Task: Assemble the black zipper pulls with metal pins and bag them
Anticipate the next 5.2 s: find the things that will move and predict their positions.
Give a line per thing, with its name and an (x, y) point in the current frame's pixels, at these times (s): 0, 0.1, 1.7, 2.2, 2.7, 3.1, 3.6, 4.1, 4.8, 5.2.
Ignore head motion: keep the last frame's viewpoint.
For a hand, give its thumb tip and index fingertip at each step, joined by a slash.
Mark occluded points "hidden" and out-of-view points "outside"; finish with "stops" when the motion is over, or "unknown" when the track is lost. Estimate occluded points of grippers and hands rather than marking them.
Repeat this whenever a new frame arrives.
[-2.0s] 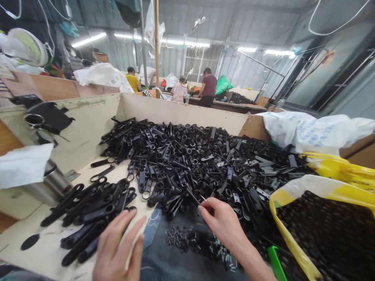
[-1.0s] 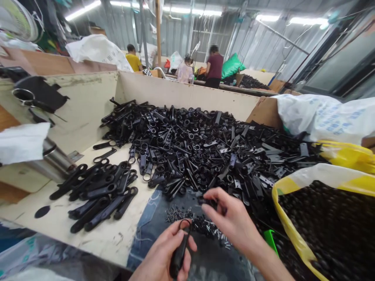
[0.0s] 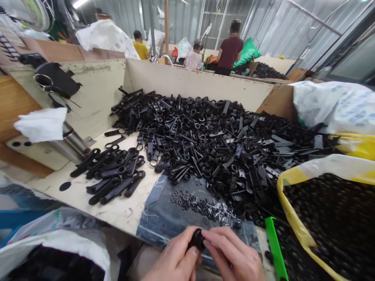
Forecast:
black ring-ended zipper pull: (196, 243) (195, 245) (179, 244) (177, 249) (159, 221) (167, 203) (170, 201) (171, 217) (177, 222) (177, 223)
small round black cap: (200, 237) (199, 239) (185, 235) hidden hidden hidden hidden hidden hidden hidden
right hand: (214, 245)/(201, 237) (214, 245)/(200, 238) (190, 235)/(183, 226) (183, 245)/(175, 233) (200, 225)/(195, 219) (200, 214)/(195, 219) (191, 207)/(188, 216) (187, 218)/(183, 224) (197, 221)/(188, 226) (195, 223)/(191, 227)

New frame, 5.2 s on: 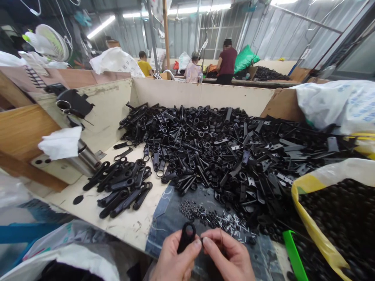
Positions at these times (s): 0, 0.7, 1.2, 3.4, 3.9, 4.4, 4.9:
black ring-ended zipper pull: (186, 238) (195, 244) (196, 246) (190, 242) (192, 240) (193, 237) (195, 226)
flat black clip plate: hidden hidden hidden hidden hidden (246, 177) (210, 222)
left hand: (203, 235)/(195, 243) (211, 245)/(205, 251) (205, 261)/(203, 246) (198, 240)/(201, 241) unknown
right hand: (204, 238)/(201, 242) (217, 254)/(213, 248) (207, 249)/(200, 245) unknown

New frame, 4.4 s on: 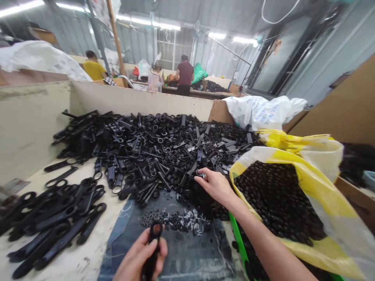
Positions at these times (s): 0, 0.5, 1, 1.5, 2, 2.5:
black ring-ended zipper pull: (152, 250) (156, 237) stops
flat black clip plate: (200, 175) (167, 227) (159, 241) stops
left hand: (163, 237)/(162, 228) (152, 227)/(157, 217) (151, 232)/(153, 221) (154, 228)/(155, 219) (159, 229)/(161, 221) (158, 231)/(162, 224)
right hand: (200, 176)/(199, 173) (178, 237)/(173, 234) (170, 255)/(163, 255) (174, 253)/(165, 256) (173, 256)/(164, 256) (172, 256)/(162, 255)

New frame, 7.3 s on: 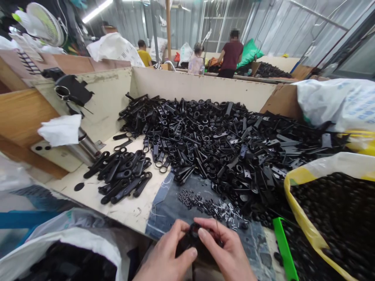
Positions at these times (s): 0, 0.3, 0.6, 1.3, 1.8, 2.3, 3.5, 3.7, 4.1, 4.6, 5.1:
black ring-ended zipper pull: (190, 238) (187, 240) (187, 242) (187, 235) (186, 237) (182, 236) (169, 208) (175, 209) (172, 205) (177, 219) (179, 223)
thin metal pick tool: (216, 229) (214, 230) (209, 229) hidden hidden hidden (199, 217) (201, 218) (207, 222) (215, 227) (217, 232)
left hand: (190, 251)/(192, 234) (197, 248)/(195, 244) (195, 253)/(194, 247) (199, 239)/(193, 244) (195, 247)/(189, 245) (192, 242)/(186, 241) (169, 209)/(172, 215) (172, 210)/(176, 215) (172, 205)/(172, 214) (190, 217)/(187, 227) (192, 227)/(184, 234)
right hand: (199, 229)/(193, 223) (197, 228)/(190, 225) (193, 238)/(188, 230) (196, 219)/(188, 223) (190, 235)/(185, 230) (186, 230)/(182, 223) (198, 215)/(192, 216) (196, 211)/(192, 218) (195, 206)/(191, 213) (194, 222)/(192, 226) (197, 230)/(191, 230)

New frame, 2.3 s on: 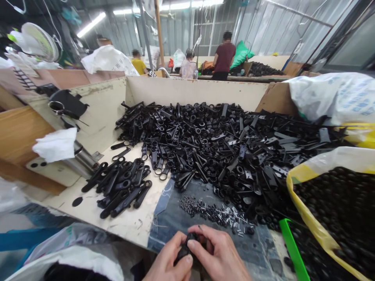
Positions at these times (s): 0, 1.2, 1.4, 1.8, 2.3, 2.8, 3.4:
black ring-ended zipper pull: (186, 247) (171, 218) (177, 218) (173, 214) (180, 230) (182, 234) (182, 232)
thin metal pick tool: hidden (202, 225) (205, 226) (211, 230) (219, 236) (221, 241) (225, 251)
left hand: (197, 254)/(190, 253) (170, 218)/(174, 225) (174, 220)/(178, 225) (173, 214)/(174, 224) (193, 227)/(191, 238) (195, 238)/(188, 246) (198, 231)/(191, 242)
right hand: (189, 241)/(186, 233) (201, 224)/(195, 225) (198, 219)/(195, 226) (197, 215)/(194, 222) (198, 232)/(195, 237) (201, 240)/(195, 242) (202, 245)/(196, 241)

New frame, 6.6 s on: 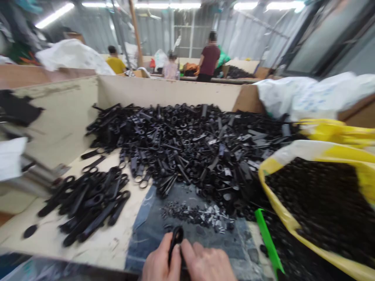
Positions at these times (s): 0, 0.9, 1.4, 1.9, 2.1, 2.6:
black ring-ended zipper pull: (175, 244) hidden hidden (172, 230) (175, 233) (178, 237)
flat black clip plate: hidden hidden (228, 169) (179, 239) (180, 243) (183, 247)
right hand: (189, 249)/(184, 251) (234, 166)/(226, 167) (227, 174)/(225, 177) unknown

